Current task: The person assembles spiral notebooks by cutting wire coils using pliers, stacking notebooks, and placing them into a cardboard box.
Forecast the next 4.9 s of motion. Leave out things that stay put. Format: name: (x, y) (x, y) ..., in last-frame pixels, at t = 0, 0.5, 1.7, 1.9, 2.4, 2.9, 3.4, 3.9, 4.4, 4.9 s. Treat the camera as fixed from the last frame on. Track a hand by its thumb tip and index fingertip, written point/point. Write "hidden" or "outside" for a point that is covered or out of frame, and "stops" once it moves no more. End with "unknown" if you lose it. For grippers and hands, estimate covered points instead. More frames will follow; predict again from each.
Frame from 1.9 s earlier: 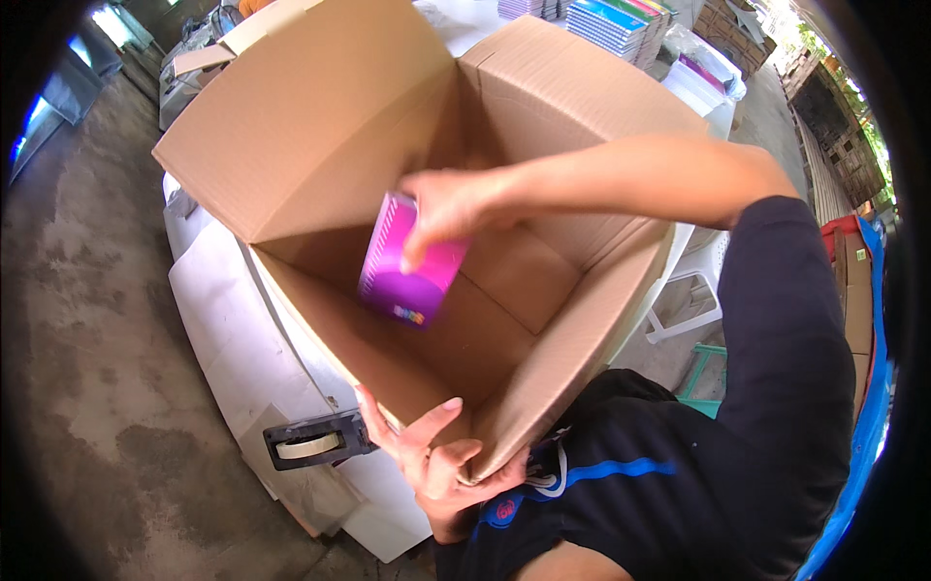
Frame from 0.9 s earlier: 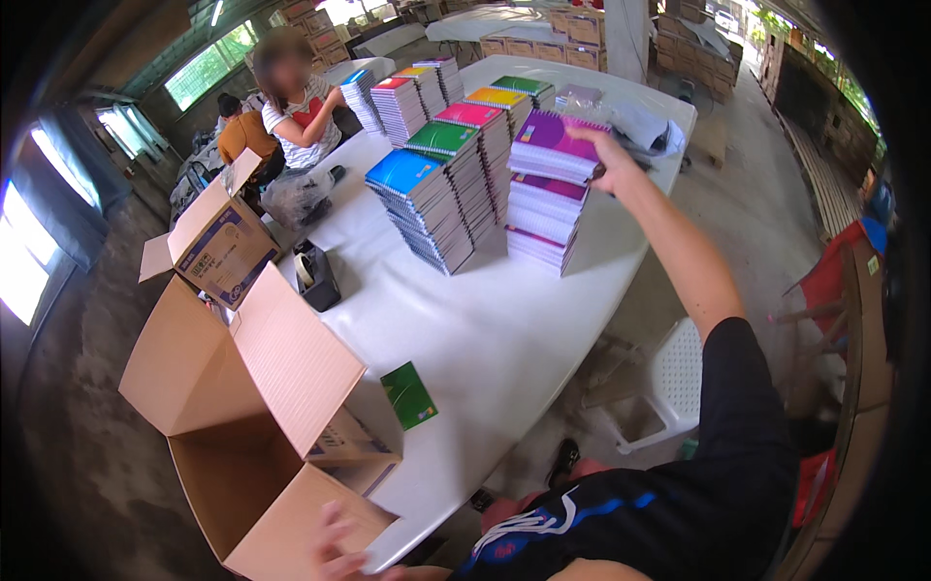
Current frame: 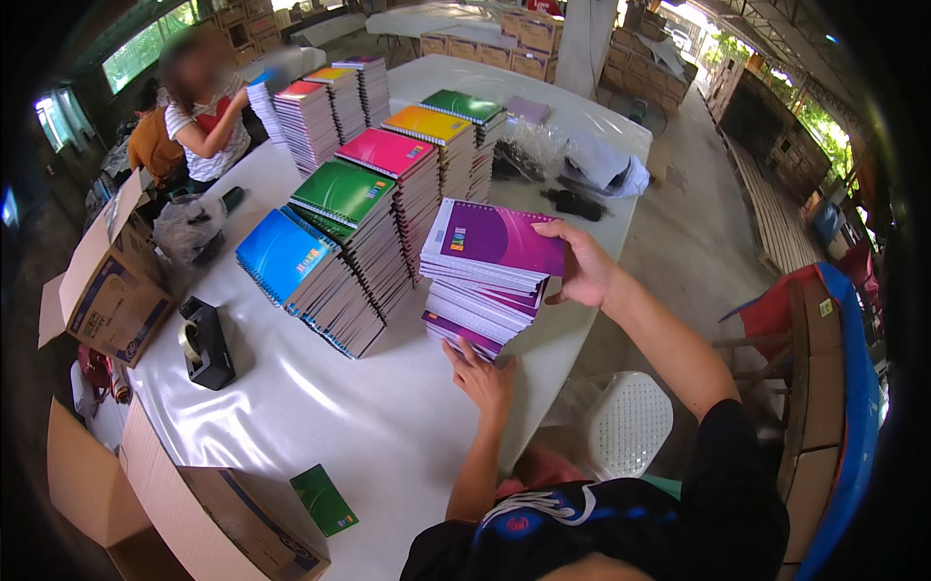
bunch of purple unbound notebooks: (492, 247) (473, 214) (479, 216) (464, 212) stops
purple notebook: hidden hidden (483, 189) (519, 150) (576, 296) (529, 319) (520, 325) (525, 318) (537, 330) (532, 327)
white plastic bag: (604, 164) (604, 164) (604, 164) (604, 164) (604, 164) (604, 164) (585, 144) (586, 148) (600, 155) (600, 155)
left hand: (510, 356)/(452, 337) (495, 309)/(438, 306) (427, 212)/(403, 202) (416, 217)/(401, 208) (583, 299)/(578, 273) (541, 318)/(516, 318) (530, 312)/(512, 328) (536, 309)/(511, 316) (542, 314)/(532, 324) (547, 308)/(532, 319)
right hand: (540, 220)/(521, 233) (511, 193)/(496, 209) (510, 185)/(513, 184) (548, 149)/(552, 139) (551, 292)/(546, 286) (601, 176)/(613, 142) (591, 158)/(595, 156) (607, 130)/(611, 129) (555, 205)/(549, 192) (567, 171)/(550, 161)

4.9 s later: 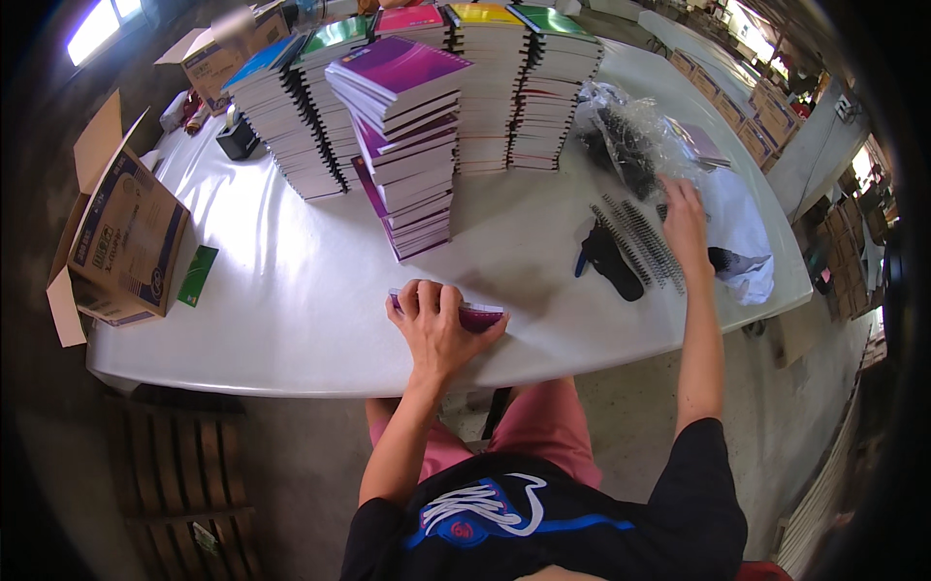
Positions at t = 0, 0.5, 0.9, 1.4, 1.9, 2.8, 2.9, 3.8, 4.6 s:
purple notebook: (454, 312) (459, 319) (460, 318) (465, 327) (471, 343) (468, 343) (469, 348) (458, 333) (484, 338)
black wire coil: (672, 211) (531, 309) (534, 322) (542, 330) (554, 349) (565, 366) (555, 364) (525, 353) (494, 332)
black rubber pad: (612, 263) (612, 263) (612, 263) (612, 263) (608, 253) (515, 338) (564, 348) (489, 340) (482, 261)
left hand: (498, 315)/(457, 302) (502, 318)/(463, 304) (506, 326)/(460, 307) (494, 333)/(459, 315) (498, 354)/(458, 333) (502, 355)/(460, 337) (502, 356)/(461, 336) (497, 344)/(442, 306) (472, 329)/(427, 302)
right hand: (677, 207)/(661, 175) (529, 314)/(519, 296) (530, 326)/(516, 318) (537, 325)/(524, 302) (612, 273)/(622, 238) (536, 341)/(511, 330) (534, 339)/(512, 324) (511, 319)/(491, 308) (524, 276)/(509, 251)

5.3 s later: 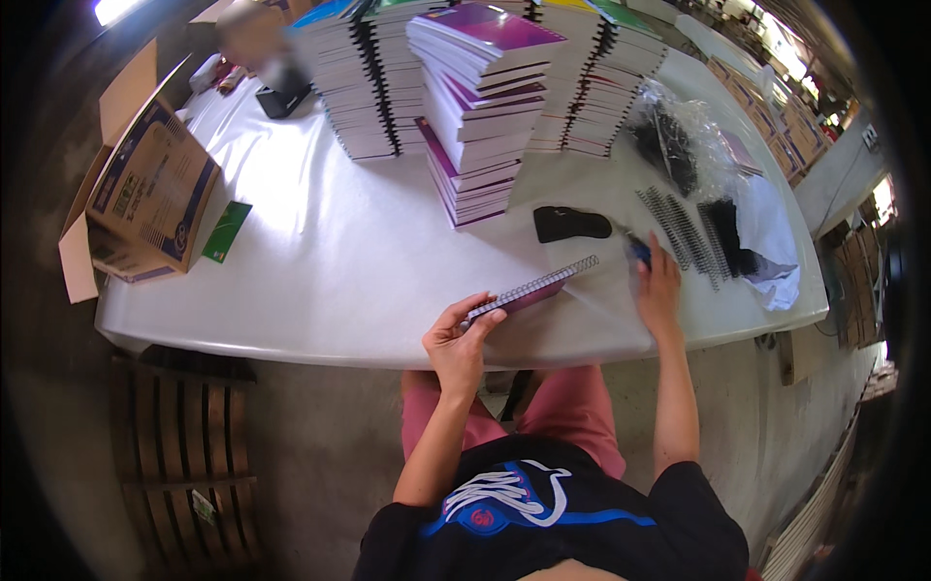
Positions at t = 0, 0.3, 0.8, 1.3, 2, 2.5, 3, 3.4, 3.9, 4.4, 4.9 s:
purple notebook: (519, 299) (500, 295) (485, 276) (341, 294) stops
purple notebook: hidden hidden hidden hidden outside (484, 320) (496, 309) (493, 313) (495, 306) (501, 311) (504, 312)
black wire coil: (532, 286) (519, 277) (505, 271) (311, 286) (315, 276) stops
black wire coil: hidden hidden hidden hidden hidden hidden (665, 207) (565, 295) (567, 308) (582, 311) (575, 317)
black rubber pad: (570, 224) (570, 224) (570, 224) (570, 224) (570, 224) (570, 224) (570, 224) (570, 224) (570, 224) (566, 221) (612, 316)
blue-handled pliers: (637, 248) (556, 325) (520, 367) (578, 289) (587, 284) stops
left hand: (496, 312)/(483, 295) (497, 307)/(480, 289) (483, 314)/(476, 304) (326, 317)/(305, 308) (320, 307)/(292, 285) (534, 325)/(498, 304) (534, 308)/(497, 298) (538, 309)/(499, 304) (539, 308)/(502, 296) (539, 318)/(490, 302) (533, 320)/(491, 305)
right hand: (638, 264)/(653, 235) (557, 349)/(555, 309) (527, 382)/(513, 333) (584, 300)/(587, 264) (537, 18)/(556, 8) (583, 283)/(576, 248) (670, 215)/(665, 194) (572, 295)/(558, 281) (566, 319)/(552, 302) (584, 239)/(563, 222) (575, 312)/(561, 307)

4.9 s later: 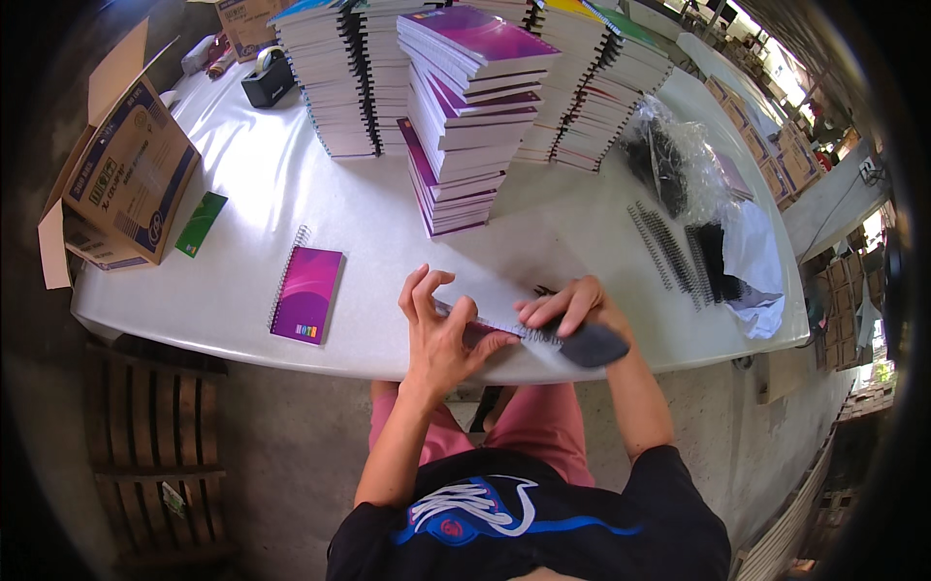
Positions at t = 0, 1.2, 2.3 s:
purple notebook: (477, 328) (488, 326) (464, 305)
black wire coil: (550, 338) (509, 322) (475, 293)
black rubber pad: (589, 343) (511, 297) (561, 241)
blue-handled pliers: (550, 295) (550, 295) (565, 342)
left hand: (506, 338)/(464, 320) (503, 335)/(438, 272) (452, 322)/(432, 300)
right hand: (551, 333)/(536, 329) (519, 311)/(494, 296) (546, 359)/(559, 307)

